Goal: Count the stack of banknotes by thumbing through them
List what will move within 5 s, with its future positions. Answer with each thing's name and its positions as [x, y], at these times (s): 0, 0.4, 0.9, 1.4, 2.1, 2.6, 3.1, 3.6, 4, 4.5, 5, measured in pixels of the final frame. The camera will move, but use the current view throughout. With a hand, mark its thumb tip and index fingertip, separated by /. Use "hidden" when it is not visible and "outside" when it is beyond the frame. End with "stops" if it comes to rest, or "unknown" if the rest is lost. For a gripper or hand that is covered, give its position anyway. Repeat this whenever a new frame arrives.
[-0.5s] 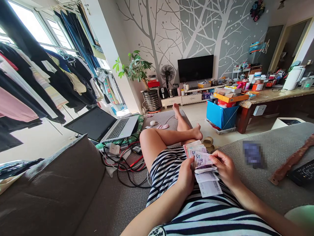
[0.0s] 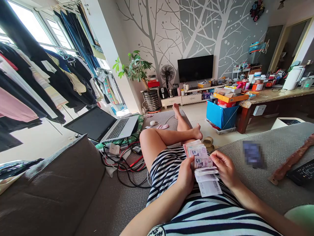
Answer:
right hand: [211, 155]/[211, 165] [209, 153]/[212, 162] [206, 151]/[207, 158] [208, 154]/[209, 160] [208, 154]/[209, 161] [209, 154]/[213, 164] stops

